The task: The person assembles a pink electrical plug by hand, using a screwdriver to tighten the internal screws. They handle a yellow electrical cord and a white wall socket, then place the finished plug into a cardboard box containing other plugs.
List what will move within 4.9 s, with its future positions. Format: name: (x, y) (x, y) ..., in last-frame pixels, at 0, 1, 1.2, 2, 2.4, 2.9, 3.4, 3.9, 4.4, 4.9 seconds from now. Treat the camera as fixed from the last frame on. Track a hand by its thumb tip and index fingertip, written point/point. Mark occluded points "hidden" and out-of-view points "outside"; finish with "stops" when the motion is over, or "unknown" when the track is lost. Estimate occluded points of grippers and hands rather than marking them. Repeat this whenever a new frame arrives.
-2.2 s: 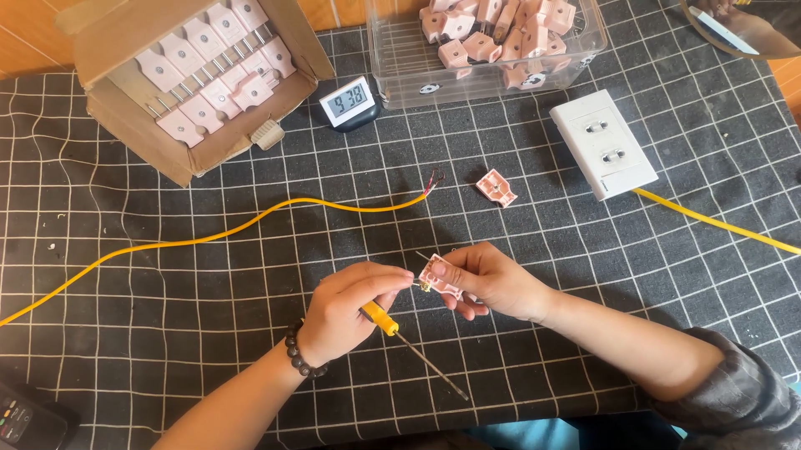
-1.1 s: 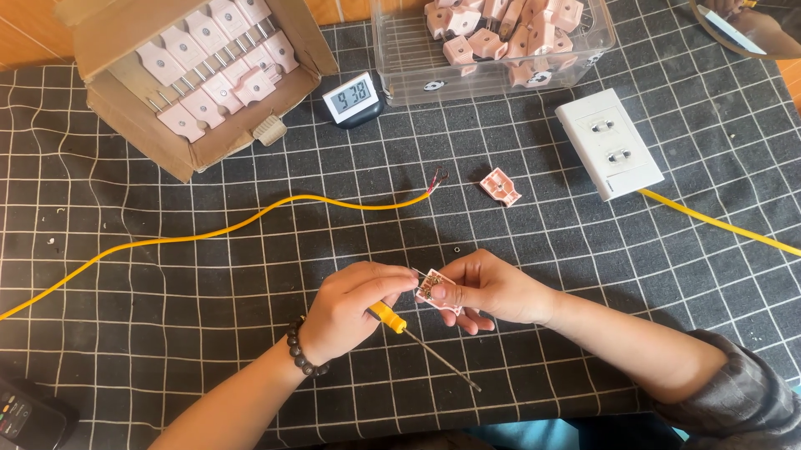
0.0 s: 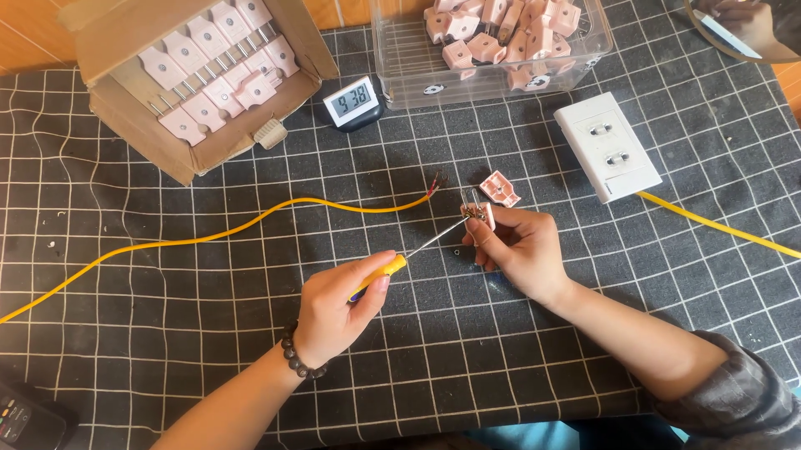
yellow-handled screwdriver: (403, 259) (401, 256) (398, 256) (379, 230) (369, 224) stops
pink plug body with prongs: (478, 217) (471, 224) (471, 223) (529, 156) (494, 188) (453, 247) (452, 250) (440, 278) (443, 265) (443, 256)
pink plug cover: (499, 189) (499, 189) (499, 189) (499, 189) (477, 208) (421, 281) (407, 277) (411, 298) (420, 286) (416, 283)
left hand: (385, 281)/(394, 257) (385, 270)/(401, 260) (385, 269)/(388, 242) (361, 253)/(384, 239) (363, 255)/(374, 233) (413, 291)/(427, 275) (398, 284)/(414, 278) (402, 288)/(418, 281) (417, 300)/(429, 260) (416, 303)/(419, 264)
right hand: (469, 222)/(468, 244) (462, 227)/(476, 253) (463, 229)/(474, 252) (521, 160)/(522, 166) (486, 187)/(483, 205) (447, 244)/(429, 252) (449, 249)/(425, 254) (437, 279)/(412, 273) (434, 265)/(414, 272) (437, 262)/(420, 265)

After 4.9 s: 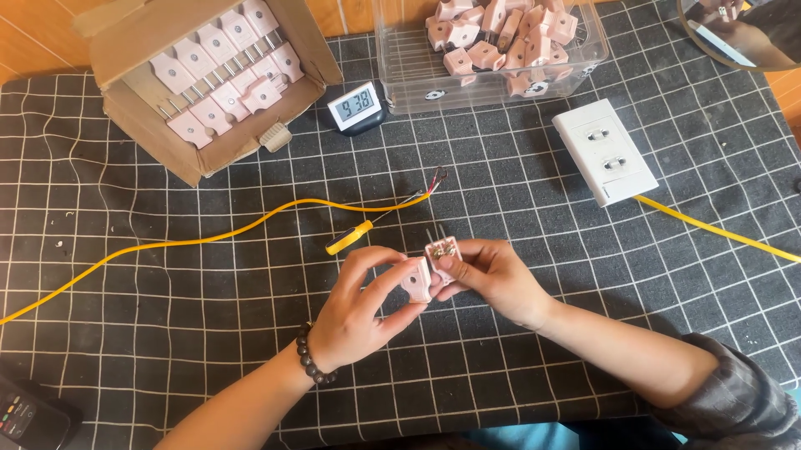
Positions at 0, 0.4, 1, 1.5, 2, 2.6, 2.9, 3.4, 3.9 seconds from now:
yellow-handled screwdriver: (370, 224) (370, 224) (370, 224) (370, 224) (370, 224) (370, 224) (370, 224) (370, 226) (394, 248)
pink plug body with prongs: (443, 255) (430, 278) (420, 286) (408, 277) (427, 299) (421, 291) (419, 288) (462, 206) (474, 194)
pink plug cover: (417, 280) (420, 281) (415, 288) (407, 282) (423, 303) (417, 294) (415, 291) (462, 210) (474, 198)
left hand: (416, 300)/(420, 262) (424, 302)/(427, 269) (417, 293)/(409, 276) (405, 276)/(401, 274) (423, 300)/(420, 288) (417, 291)/(412, 277) (416, 290)/(410, 279) (355, 242)/(357, 218) (383, 263)/(389, 238)
right hand: (437, 261)/(420, 263) (437, 268)/(406, 266) (417, 308)/(406, 288) (460, 261)/(459, 253) (435, 282)/(430, 289) (430, 279)/(418, 291) (424, 320)/(415, 293) (464, 228)/(461, 213) (473, 215)/(471, 199)

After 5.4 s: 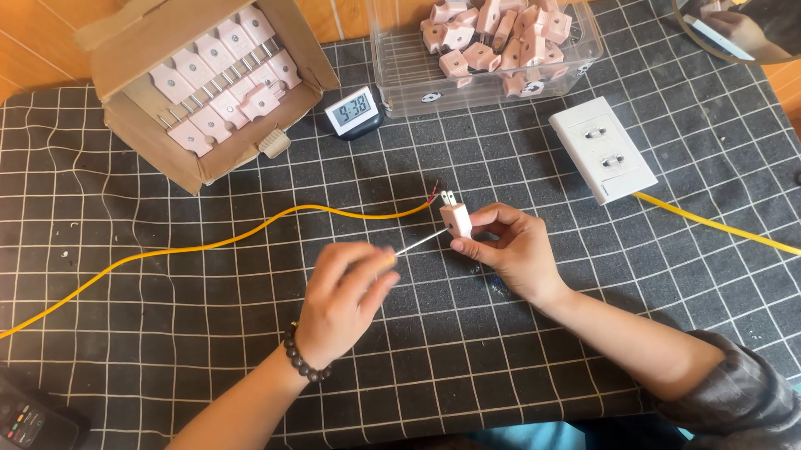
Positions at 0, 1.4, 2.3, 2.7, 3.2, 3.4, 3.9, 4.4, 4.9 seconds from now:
yellow-handled screwdriver: (396, 255) (391, 257) (391, 262) (389, 260) (400, 261) (406, 275) (405, 277) (397, 262) (396, 289)
pink plug body with prongs: (458, 220) (461, 222) (467, 226) (462, 218) (474, 201) (471, 205) (476, 219) (466, 224) (465, 237)
pink plug cover: (452, 222) (456, 224) (462, 228) (457, 222) (474, 204) (471, 209) (472, 223) (461, 227) (460, 240)
left hand: (388, 275)/(390, 252) (375, 265)/(384, 245) (370, 265)/(382, 247) (376, 267)/(393, 266) (391, 281)/(407, 262) (391, 282)/(417, 279) (386, 273)/(411, 291) (390, 275)/(397, 252) (389, 281)/(422, 284)
right hand: (452, 244)/(464, 224) (455, 248)/(468, 225) (460, 251)/(479, 227) (461, 243)/(465, 227) (473, 221)/(469, 205) (470, 227)/(467, 209) (469, 240)/(483, 219) (465, 249)/(479, 231) (457, 250)/(475, 237)

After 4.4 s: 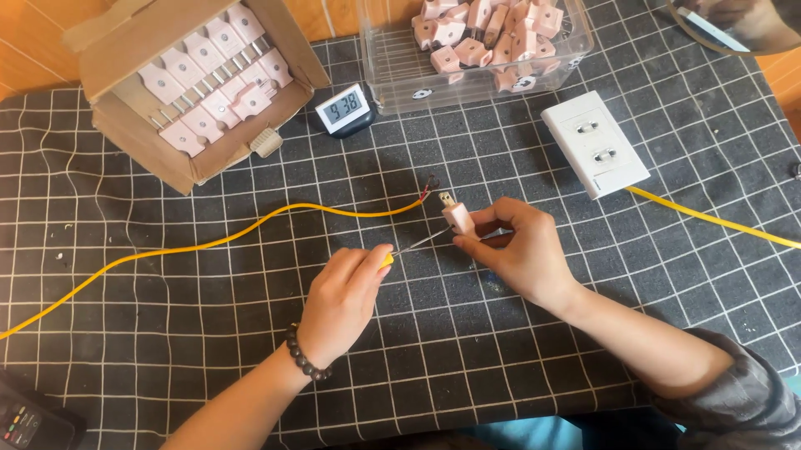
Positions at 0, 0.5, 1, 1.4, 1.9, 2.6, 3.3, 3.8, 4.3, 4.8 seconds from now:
yellow-handled screwdriver: (390, 257) (389, 284) (409, 265) (391, 271) (392, 256) (402, 267) (395, 263) (382, 255) (378, 253) (380, 248)
pink plug body with prongs: (459, 219) (458, 231) (452, 232) (450, 221) (465, 200) (467, 210) (461, 226) (467, 207) (468, 213) (464, 204)
pink plug cover: (454, 221) (453, 235) (447, 234) (446, 224) (465, 204) (463, 214) (457, 230) (464, 211) (464, 217) (462, 208)
left hand: (384, 271)/(391, 247) (383, 276)/(416, 279) (396, 287)/(407, 262) (395, 283)/(392, 251) (378, 270)/(402, 267) (375, 266)/(406, 293) (393, 278)/(399, 253) (377, 264)/(379, 249) (374, 262)/(378, 243) (375, 256)/(373, 231)
right hand: (458, 243)/(472, 225) (450, 244)/(467, 230) (451, 254)/(461, 235) (446, 244)/(452, 220) (464, 218)/(461, 207) (461, 233)/(470, 211) (454, 241)/(468, 227) (460, 228)/(471, 211) (456, 233)/(469, 214) (454, 222)/(460, 205)

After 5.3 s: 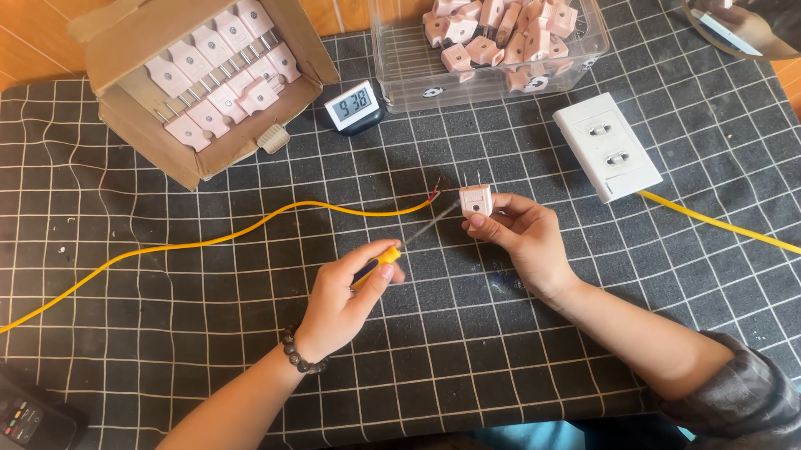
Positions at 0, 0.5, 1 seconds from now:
yellow-handled screwdriver: (397, 250) (410, 264) (413, 275)
pink plug body with prongs: (477, 201) (475, 204) (481, 217)
left hand: (392, 271)/(400, 244) (390, 277)/(412, 267) (393, 278)/(424, 279)
right hand: (470, 215)/(474, 204) (468, 223)/(470, 207) (473, 236)/(491, 218)

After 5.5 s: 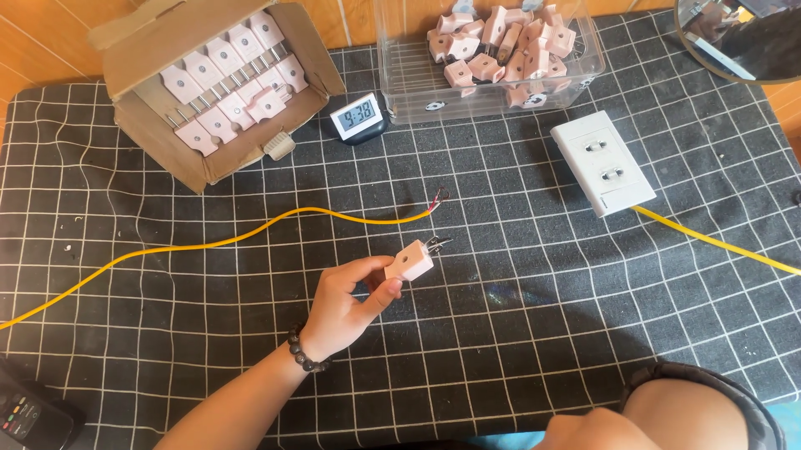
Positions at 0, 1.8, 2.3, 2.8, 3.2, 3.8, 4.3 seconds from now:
pink plug body with prongs: (413, 261) (408, 260) (396, 259) (397, 254) (393, 245) hidden hidden
pink plug cover: (409, 259) (407, 260) (395, 259) (396, 256) (392, 248) hidden hidden
left hand: (399, 285)/(401, 267) (392, 278)/(391, 250) (385, 274)/(379, 248) (384, 275)/(378, 253) (380, 270)/(374, 250) (147, 115)/(152, 94) (195, 119)/(189, 125)

